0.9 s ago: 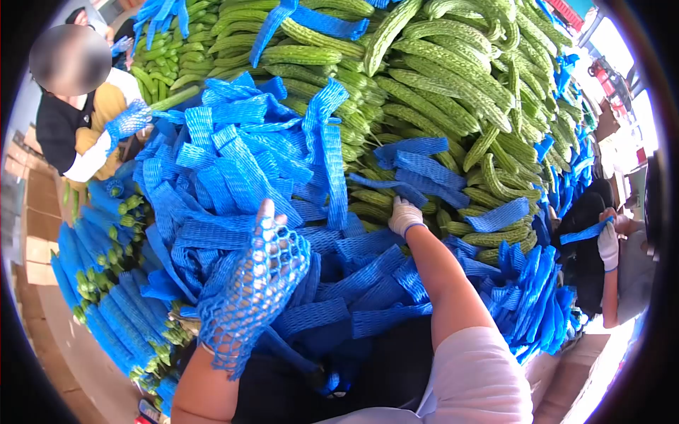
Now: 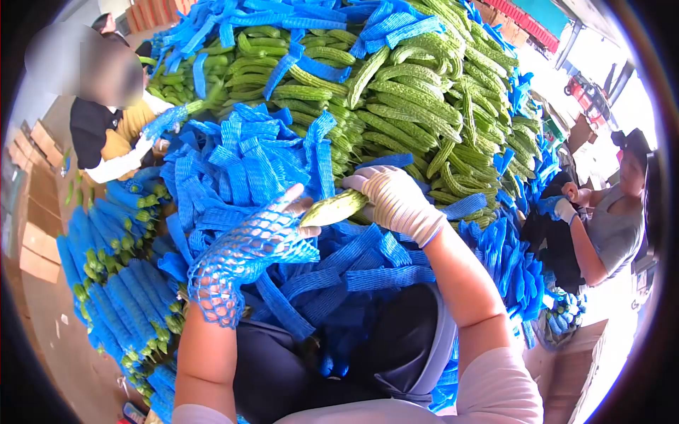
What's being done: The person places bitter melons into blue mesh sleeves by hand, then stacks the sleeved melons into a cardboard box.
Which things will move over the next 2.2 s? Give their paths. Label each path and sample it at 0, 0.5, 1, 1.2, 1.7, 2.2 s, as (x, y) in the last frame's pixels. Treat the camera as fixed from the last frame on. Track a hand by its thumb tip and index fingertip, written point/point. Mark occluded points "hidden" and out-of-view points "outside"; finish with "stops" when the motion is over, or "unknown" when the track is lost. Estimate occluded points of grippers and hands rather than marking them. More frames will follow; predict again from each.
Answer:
green bitter melon: (339, 206) (311, 194) (326, 240) (346, 225) (279, 238) (107, 283)
blue foam mesh sleeve: (246, 252) (272, 273) (326, 240) (350, 221) (278, 234) (104, 278)
left hand: (311, 253)/(317, 208) (323, 256)/(327, 226) (297, 280)/(307, 250) (312, 276)/(313, 240) (297, 257)/(288, 227) (123, 295)/(101, 288)
right hand: (363, 207)/(348, 191) (313, 234)/(311, 218) (365, 185)/(367, 185) (382, 183)/(388, 179) (331, 250)/(306, 226) (322, 239)/(315, 230)

